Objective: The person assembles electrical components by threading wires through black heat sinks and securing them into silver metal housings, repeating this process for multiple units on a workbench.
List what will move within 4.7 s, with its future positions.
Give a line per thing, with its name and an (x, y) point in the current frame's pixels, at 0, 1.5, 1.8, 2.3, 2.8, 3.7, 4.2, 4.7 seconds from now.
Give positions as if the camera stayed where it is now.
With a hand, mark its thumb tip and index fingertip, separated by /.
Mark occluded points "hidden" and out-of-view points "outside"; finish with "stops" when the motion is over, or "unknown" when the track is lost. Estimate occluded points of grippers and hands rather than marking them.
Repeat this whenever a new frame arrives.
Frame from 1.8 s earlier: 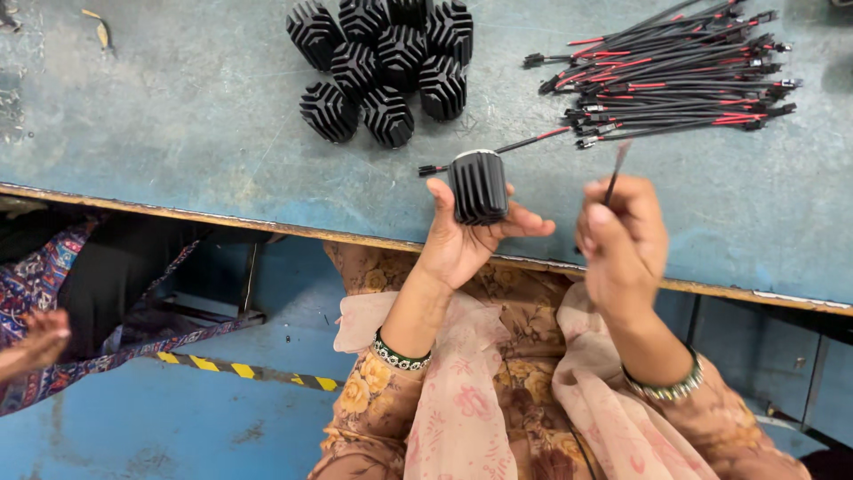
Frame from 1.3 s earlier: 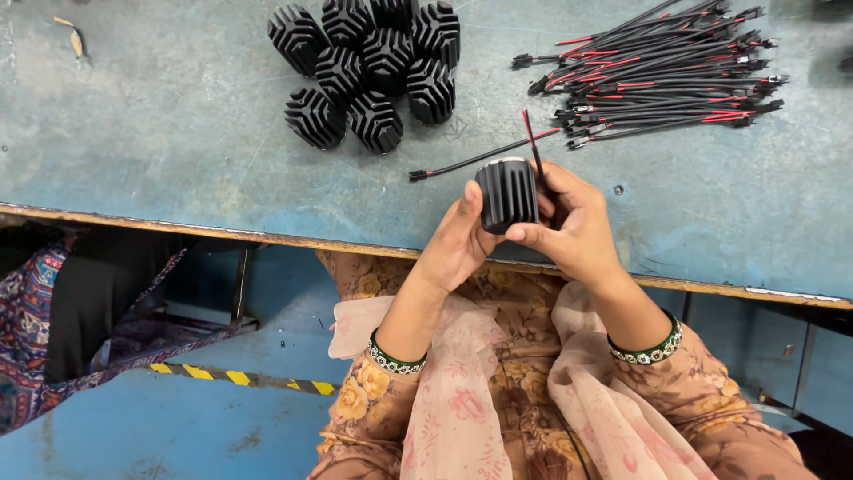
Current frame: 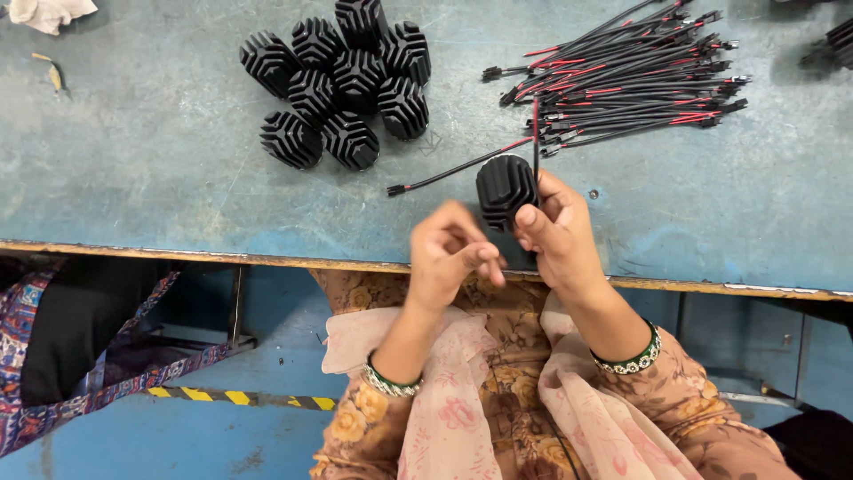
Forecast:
black finned heat sink: (507, 192) (497, 218) (495, 212) (424, 178) (378, 126) stops
black finned heat sink: hidden hidden hidden hidden hidden outside (468, 190) (461, 228)
black and red connector wire: (536, 168) (506, 190) (505, 185) (578, 214) (585, 225) (588, 222) (573, 253) (569, 297)
left hand: (495, 242)/(481, 232) (515, 247)/(468, 192) (510, 239)/(462, 183) (456, 200)/(399, 154) (443, 145)/(375, 99) (590, 1)/outside (415, 182)/(499, 183) (425, 217)/(475, 224)
right hand: (524, 208)/(506, 187) (519, 198)/(491, 213) (520, 193)/(496, 215) (580, 213)/(544, 212) (599, 219)/(552, 219) (597, 226)/(563, 224) (576, 270)/(586, 250) (570, 304)/(577, 285)

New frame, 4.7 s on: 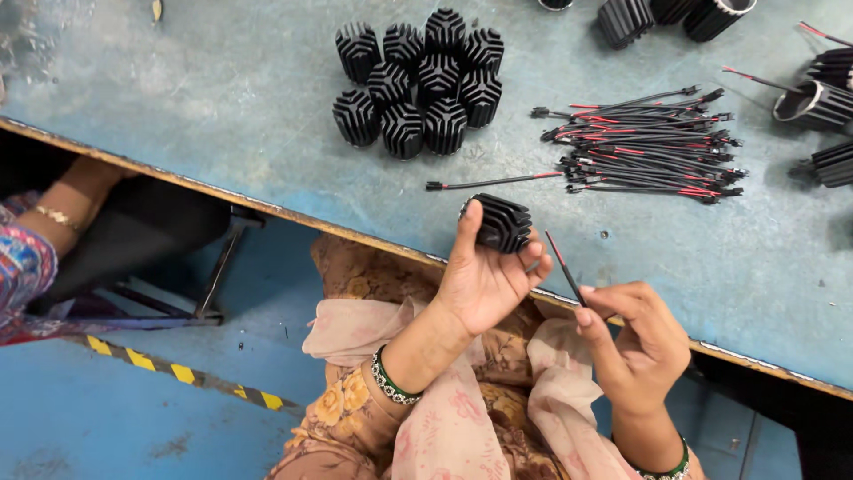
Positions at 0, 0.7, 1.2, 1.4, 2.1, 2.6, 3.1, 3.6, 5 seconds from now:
black finned heat sink: (497, 223) (490, 203) (453, 212) (445, 213) (467, 206) (472, 232) (470, 243) (500, 263) (543, 262)
black and red connector wire: (581, 300) (577, 286) (541, 305) (537, 312) (536, 312) (533, 328) (522, 323) (529, 311) hidden
left hand: (469, 206)/(511, 222) (474, 221)/(486, 181) (437, 205)/(480, 196) (407, 203)/(472, 190) (425, 188)/(491, 189) (424, 227)/(484, 196) (423, 245)/(486, 204) (475, 279)/(520, 226) (557, 297)/(553, 226)
right hand: (580, 307)/(591, 290) (580, 295)/(580, 277) (545, 317)/(548, 304) (541, 324)/(543, 309) (551, 324)/(549, 312) (546, 337)/(543, 323) (539, 344)/(537, 331) (541, 323)/(554, 312) (578, 266)/(588, 232)

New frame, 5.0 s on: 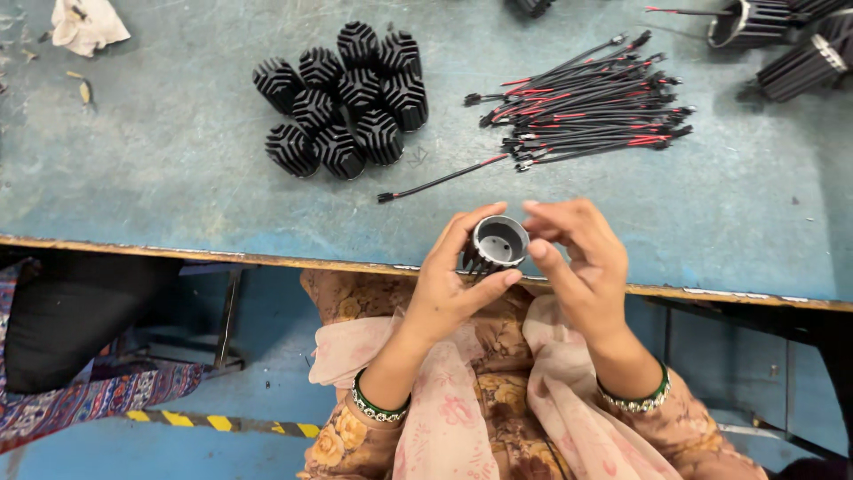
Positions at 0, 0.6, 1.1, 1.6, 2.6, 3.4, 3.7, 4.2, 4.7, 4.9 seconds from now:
black finned heat sink: (496, 245) (461, 227) (450, 228) (417, 213) (446, 190) (463, 198) (462, 199) (477, 211) (487, 216) (488, 216)
black and red connector wire: hidden hidden hidden hidden (515, 261) (529, 267) (534, 272) (522, 267) (514, 249) (513, 248)
left hand: (516, 277)/(498, 207) (480, 244)/(460, 194) (457, 240)/(452, 188) (390, 217)/(421, 187) (412, 193)/(462, 162) (429, 208)/(476, 168) (431, 208)/(472, 165) (451, 227)/(480, 167) (461, 231)/(489, 175) (465, 235)/(488, 175)
right hand: (530, 242)/(532, 206) (495, 329)/(496, 324) (493, 297)/(485, 280) (543, 334)/(540, 322) (516, 257)/(521, 261) (535, 264)/(533, 271) (543, 265)/(536, 272) (509, 267)/(524, 264) (506, 257)/(523, 253) (503, 249)/(515, 249)

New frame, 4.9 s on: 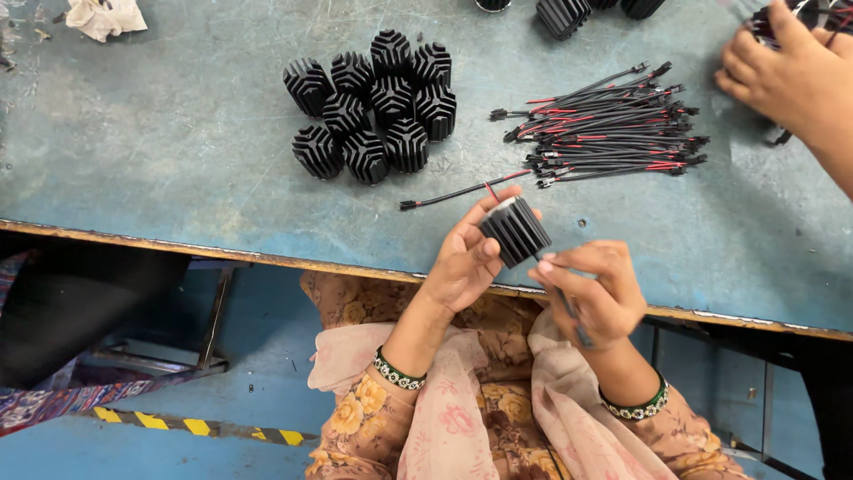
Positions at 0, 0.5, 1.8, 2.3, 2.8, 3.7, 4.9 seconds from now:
black and red connector wire: (541, 264) (552, 244) hidden hidden hidden hidden hidden
bunch of silver-rimmed heat sinks: hidden hidden hidden outside outside outside (608, 1)
left hand: (494, 248)/(514, 190) (528, 240)/(522, 208) (547, 232)/(533, 196) (510, 246)/(506, 224) (493, 238)/(488, 221) (524, 235)/(514, 211) (493, 256)/(486, 235)
right hand: (529, 264)/(545, 266) (613, 242)/(626, 217) outside outside outside outside outside

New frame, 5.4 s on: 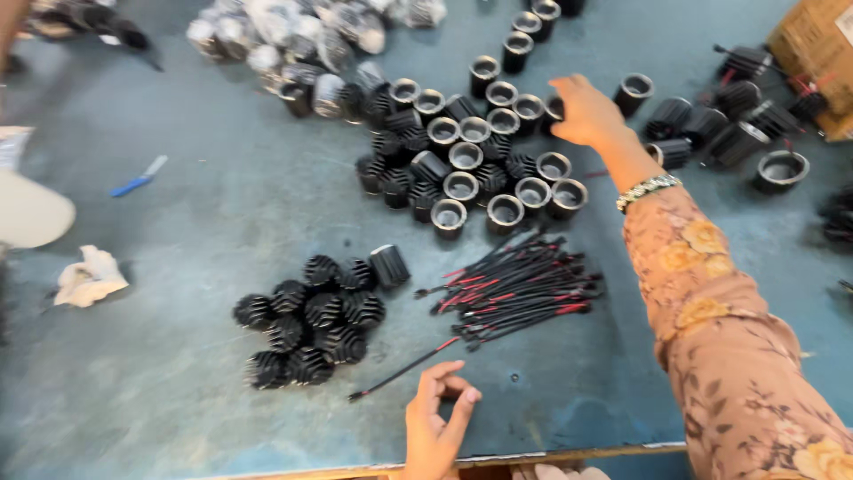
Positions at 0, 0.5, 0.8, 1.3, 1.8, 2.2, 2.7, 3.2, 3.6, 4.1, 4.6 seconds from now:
black finned heat sink: (633, 93) (633, 93) (613, 94) (582, 147) (539, 324) (446, 418) (445, 418) (438, 415) (418, 397) (380, 382) (387, 391)
black and red connector wire: hidden hidden hidden hidden hidden hidden (530, 335) (533, 336) (552, 338) (572, 350) (533, 396)
black finned heat sink: (556, 113) (516, 140) (516, 140) (516, 140) (516, 140) (516, 140) (516, 140) (516, 140) hidden hidden hidden
left hand: (470, 393)/(458, 366) (465, 393)/(454, 366) (464, 388)/(453, 363) (469, 386)/(460, 365) (489, 420)/(452, 371) (474, 411)/(441, 376) (476, 415)/(441, 373) (472, 410)/(438, 372) (418, 401)/(422, 350) (366, 380)/(399, 349) (358, 393)/(404, 343)
right hand: (557, 135)/(557, 85) (610, 100)/(645, 52) (605, 108)/(630, 78) (572, 158)/(593, 131) (536, 341)/(534, 299) (504, 354)/(510, 319) (519, 332)/(524, 328) (539, 340)/(542, 336) (549, 340)/(549, 333) (570, 366)/(557, 349) (490, 398)/(491, 389)

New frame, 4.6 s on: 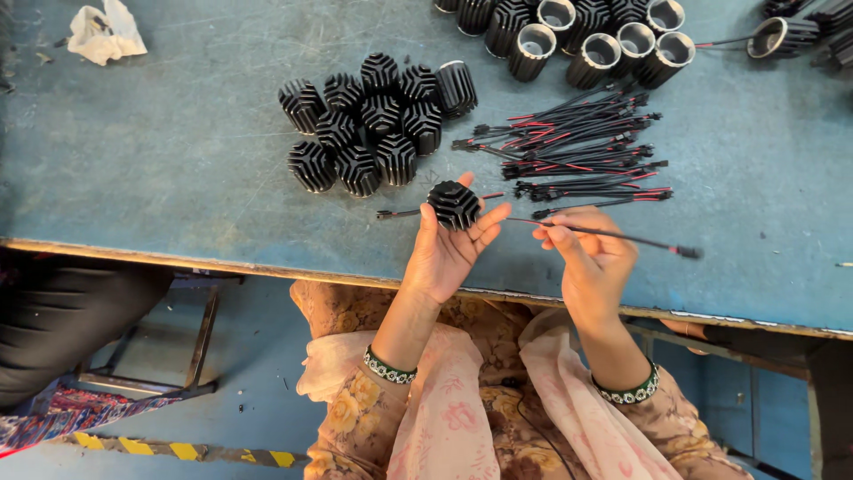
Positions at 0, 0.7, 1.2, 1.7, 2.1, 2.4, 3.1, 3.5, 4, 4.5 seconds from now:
black finned heat sink: (453, 205) (460, 210) (475, 224) (475, 222) (482, 230) (486, 233) (492, 236) (494, 238) (491, 234) (497, 241)
black and red connector wire: (602, 233) (625, 255) (594, 283) (591, 287) (578, 309) (579, 309) (579, 305) (553, 310) (550, 279) (541, 269)
left hand: (419, 206)/(465, 178) (432, 215)/(473, 180) (464, 239)/(484, 185) (453, 240)/(460, 173) (467, 253)/(467, 174) (470, 257)/(468, 176) (477, 260)/(471, 178) (483, 263)/(475, 178) (479, 260)/(472, 178) (489, 270)/(478, 181)
right hand: (556, 230)/(558, 223) (571, 235)/(574, 227) (535, 245)/(538, 237) (544, 259)/(561, 254) (531, 271)/(542, 269) (532, 273)/(542, 268) (530, 267)/(540, 262) (522, 275)/(541, 266) (528, 274)/(556, 273) (523, 269)/(544, 268)

